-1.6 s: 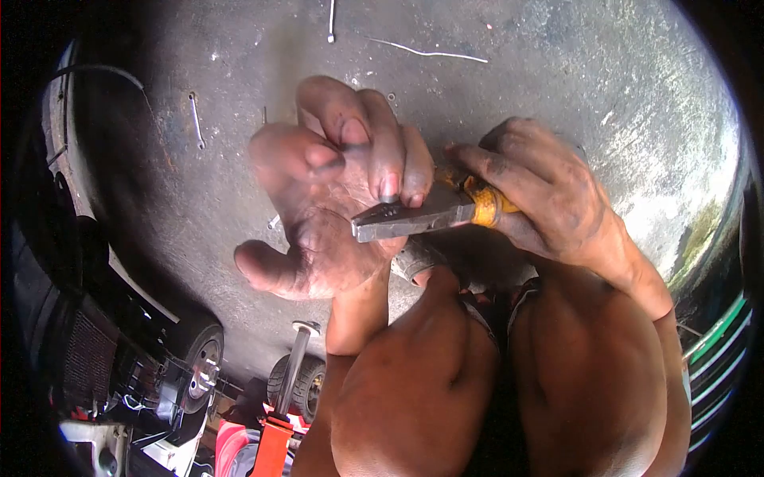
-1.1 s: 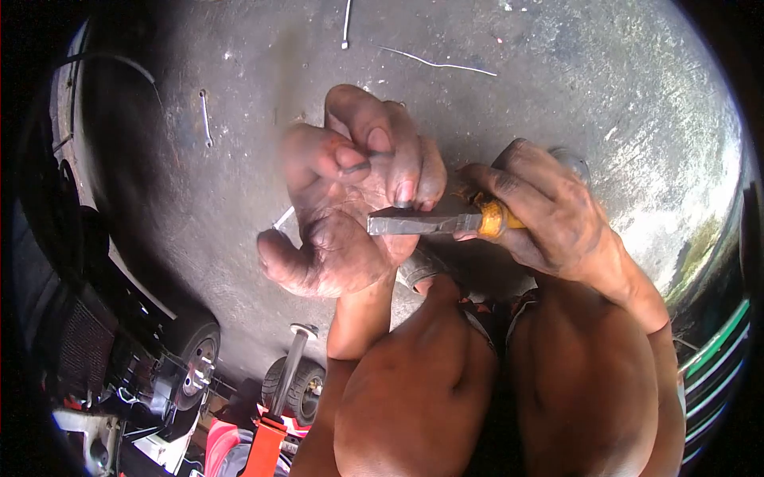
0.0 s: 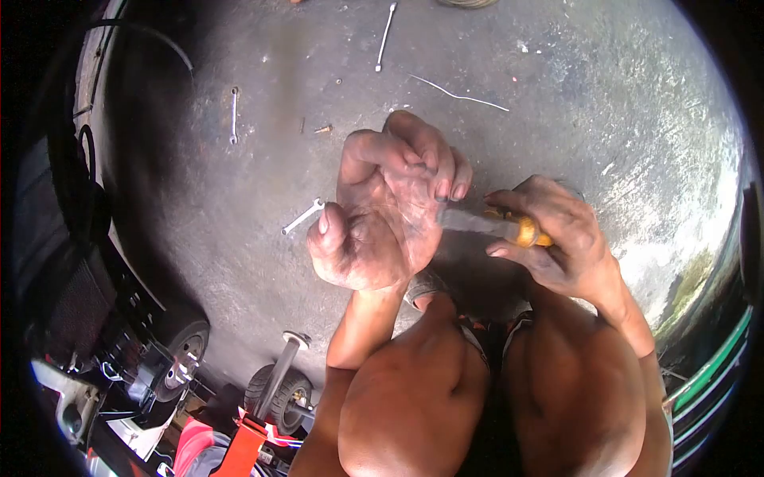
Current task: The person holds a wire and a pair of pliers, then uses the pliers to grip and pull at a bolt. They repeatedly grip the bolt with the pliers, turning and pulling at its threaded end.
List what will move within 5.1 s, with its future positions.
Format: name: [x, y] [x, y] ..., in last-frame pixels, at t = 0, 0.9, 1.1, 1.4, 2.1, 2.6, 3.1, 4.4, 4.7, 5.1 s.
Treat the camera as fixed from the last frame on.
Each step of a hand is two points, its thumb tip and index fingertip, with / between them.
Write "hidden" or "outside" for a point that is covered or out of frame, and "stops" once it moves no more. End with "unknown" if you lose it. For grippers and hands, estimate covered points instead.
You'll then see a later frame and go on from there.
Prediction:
yellow-handled pliers: [507, 228] [494, 236] [492, 234] [500, 233] [499, 226] [470, 239] [470, 236] [482, 223] [493, 203] [470, 243]
left hand: [298, 233]/[402, 166] [352, 250]/[458, 160] [349, 247]/[461, 156] [366, 226]/[474, 144] [374, 217]/[462, 129] [275, 220]/[421, 153] [276, 218]/[415, 149] [338, 168]/[412, 137] [417, 185]/[433, 148] [339, 177]/[429, 242]
right hand: [493, 256]/[498, 201] [488, 272]/[470, 239] [490, 270]/[470, 241] [496, 268]/[479, 240] [487, 262]/[475, 230] [484, 252]/[474, 198] [499, 248]/[481, 181] [483, 250]/[477, 194] [490, 254]/[485, 202] [488, 246]/[482, 194]

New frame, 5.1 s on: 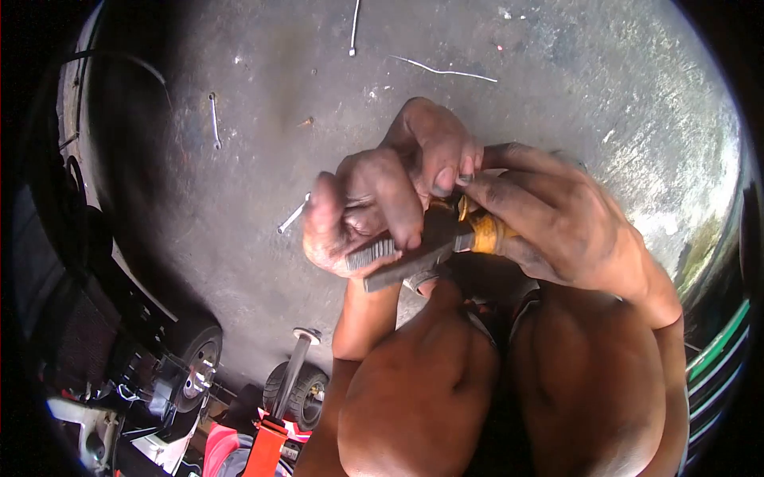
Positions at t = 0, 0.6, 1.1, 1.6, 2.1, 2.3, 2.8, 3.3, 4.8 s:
yellow-handled pliers: [460, 236] [441, 257] [436, 253] [445, 249] [450, 239] [454, 228] [474, 194] [481, 191] [452, 252]
left hand: [291, 184]/[403, 246] [276, 213]/[391, 272] [277, 214]/[383, 275] [276, 214]/[384, 276] [277, 193]/[384, 248] [275, 187]/[385, 231] [322, 181]/[414, 172] [356, 147]/[423, 142] [408, 218]/[401, 139]
right hand: [482, 237]/[467, 179] [485, 251]/[445, 196] [474, 250]/[434, 193] [495, 249]/[449, 189] [483, 247]/[449, 186] [480, 251]/[453, 188] [459, 241]/[466, 180] [449, 236]/[471, 207] [480, 280]/[427, 303]

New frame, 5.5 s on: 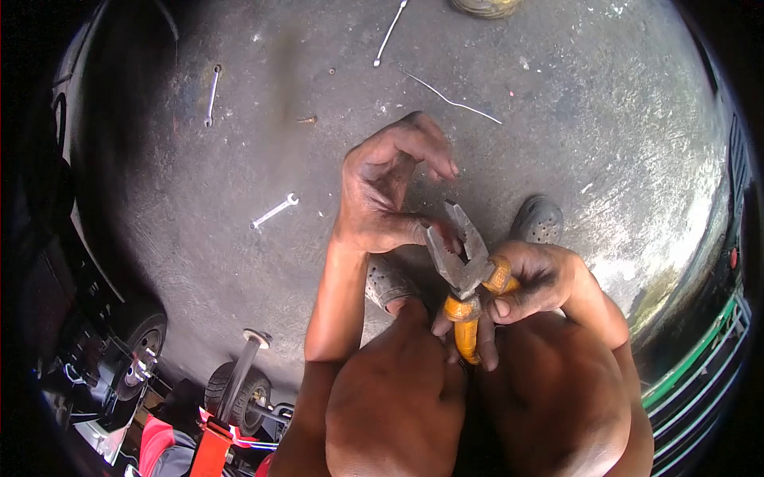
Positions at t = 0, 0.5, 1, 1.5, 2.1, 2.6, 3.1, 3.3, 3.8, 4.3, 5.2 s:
yellow-handled pliers: [472, 284] [475, 274] [487, 287] [489, 303] [489, 303] [489, 276] [497, 164] [484, 160] [452, 141] [446, 147] [466, 206]
small metal nut: [332, 70] [332, 70] [332, 70] [332, 70] [332, 70] [332, 70] [332, 70] [332, 70] [350, 81] [382, 101] [415, 160]
left hand: [443, 259]/[445, 170] [445, 251]/[438, 175] [458, 274]/[448, 197] [457, 283]/[445, 210] [461, 257]/[435, 201] [449, 179]/[434, 159] [389, 114]/[380, 114] [365, 103]/[359, 102] [327, 71]/[320, 67] [372, 100]/[373, 83] [405, 173]/[410, 147]
right hand: [496, 313]/[439, 329] [510, 305]/[449, 325] [523, 317]/[456, 335] [531, 323]/[475, 347] [528, 330]/[474, 353] [514, 306]/[462, 327] [494, 159]/[477, 172] [480, 165]/[465, 174] [446, 165]/[440, 165] [456, 175]/[445, 163] [477, 240]/[467, 225]

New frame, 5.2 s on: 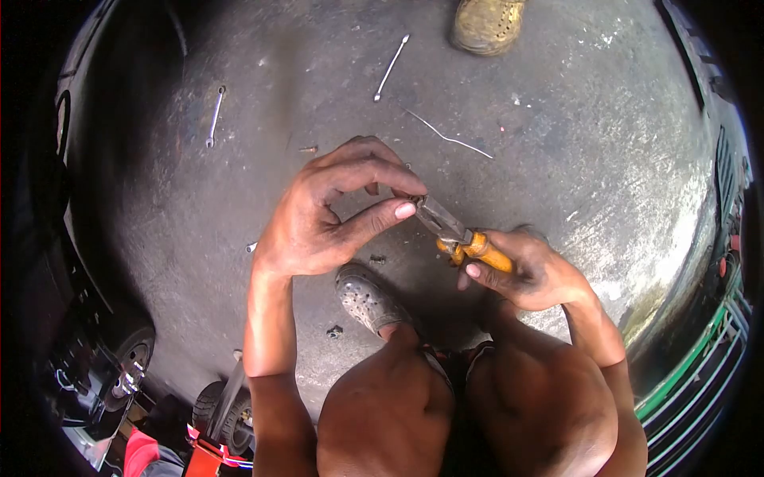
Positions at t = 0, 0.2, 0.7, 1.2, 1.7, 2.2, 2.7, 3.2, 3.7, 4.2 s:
yellow-handled pliers: [461, 241] [467, 237] [466, 247] [476, 256] [497, 220] [472, 225] [476, 215] [481, 222] [504, 214] [522, 227]
rusty brass-coloured bolt: [308, 149] [308, 149] [308, 149] [308, 149] [308, 149] [308, 149] [308, 149] [338, 165] [389, 193] [448, 225]
small metal nut: [418, 200] [421, 199] [418, 209] [428, 216] [477, 163] [442, 191] [444, 180] [453, 186] [464, 187] [468, 216]
left hand: [411, 214]/[417, 191] [412, 211]/[417, 192] [415, 233]/[423, 201] [426, 244]/[434, 215] [399, 197]/[397, 186] [439, 231]/[433, 196] [443, 235]/[431, 185] [318, 145]/[305, 147] [376, 196]/[376, 179] [424, 239]/[427, 227]
right hand: [471, 271]/[461, 258] [473, 267]/[463, 246] [470, 278]/[461, 246] [496, 275]/[470, 250] [526, 210]/[475, 240] [480, 235]/[484, 236] [481, 229]/[490, 207] [490, 232]/[483, 240] [507, 240]/[518, 199] [519, 265]/[538, 198]

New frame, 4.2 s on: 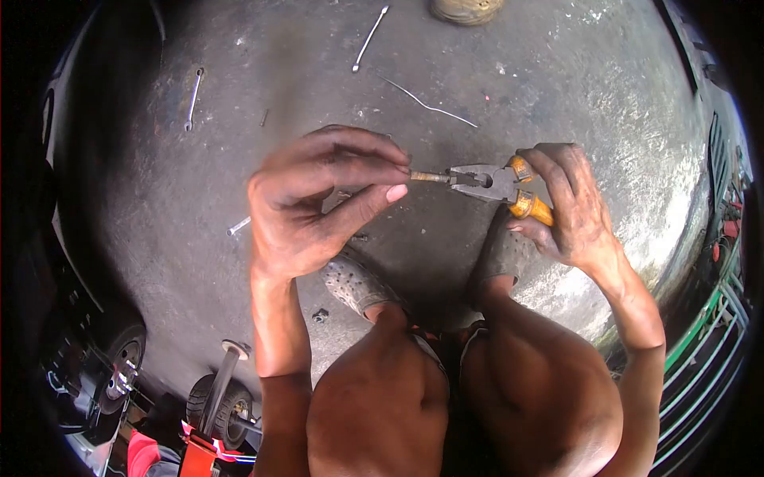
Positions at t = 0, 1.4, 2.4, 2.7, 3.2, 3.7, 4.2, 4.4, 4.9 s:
yellow-handled pliers: [511, 187] [497, 249] [483, 236] [486, 244] [488, 243] [481, 243] [484, 244] [478, 243] [477, 236]
rusty brass-coloured bolt: [426, 176] [437, 182] [426, 147] [420, 153] [422, 150] [416, 154] [419, 154] [416, 157] [417, 146]
small metal nut: [451, 179] [446, 192] [441, 169] [438, 173] [441, 171] [433, 173] [436, 175] [430, 176] [431, 167]
left hand: [399, 195]/[401, 178] [409, 186]/[416, 165] [408, 153]/[407, 118] [392, 147]/[388, 121] [376, 145]/[397, 105] [374, 137]/[387, 110] [382, 134]/[401, 109] [387, 141]/[391, 120] [377, 142]/[402, 106]
right hand: [510, 229]/[527, 154] [549, 235]/[486, 268] [537, 234]/[470, 248] [532, 227]/[462, 260] [535, 227]/[461, 260] [529, 227]/[461, 251] [532, 229]/[462, 257] [527, 231]/[459, 257] [526, 224]/[459, 247]

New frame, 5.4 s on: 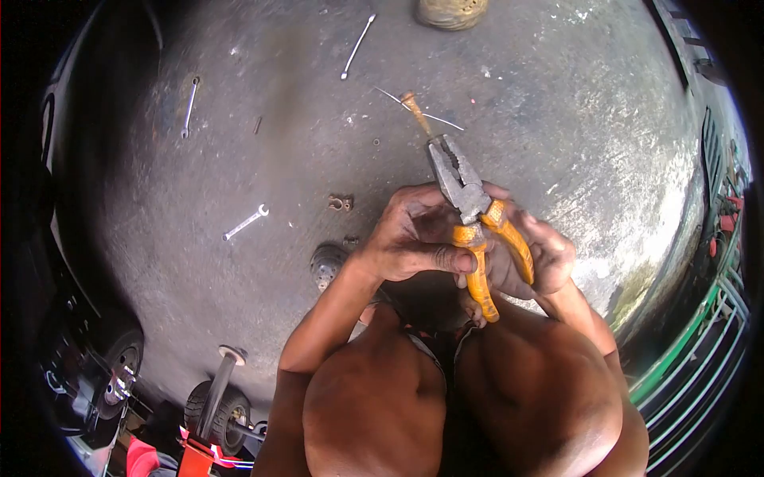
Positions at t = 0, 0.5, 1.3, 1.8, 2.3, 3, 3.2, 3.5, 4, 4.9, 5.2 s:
yellow-handled pliers: [477, 212] [463, 189] [484, 221] [487, 224] [498, 242] [494, 222] [487, 221] [485, 218] [477, 218] stops
rusty brass-coloured bolt: [418, 114] [377, 127] [402, 185] [408, 189] [417, 191] [425, 188] [425, 182] [424, 178] stops
small metal nut: [434, 140] [403, 145] [423, 193] [424, 195] [436, 196] [435, 194] [433, 187] [431, 183] stops
left hand: [470, 273]/[494, 199] [476, 230]/[474, 160] [378, 151]/[391, 162] [391, 178]/[393, 172] [409, 189]/[406, 168] [414, 184]/[409, 177] [414, 180]/[405, 175] [404, 172]/[400, 174] [415, 173]/[407, 175] [405, 167]/[399, 176] [410, 167]/[402, 177]
right hand: [531, 211]/[462, 189] [471, 242]/[491, 176] [514, 263]/[514, 207] [513, 272]/[515, 217] [528, 306]/[509, 246] [523, 265]/[507, 188] [519, 265]/[501, 189] [517, 261]/[497, 193] [512, 261]/[492, 199] stops

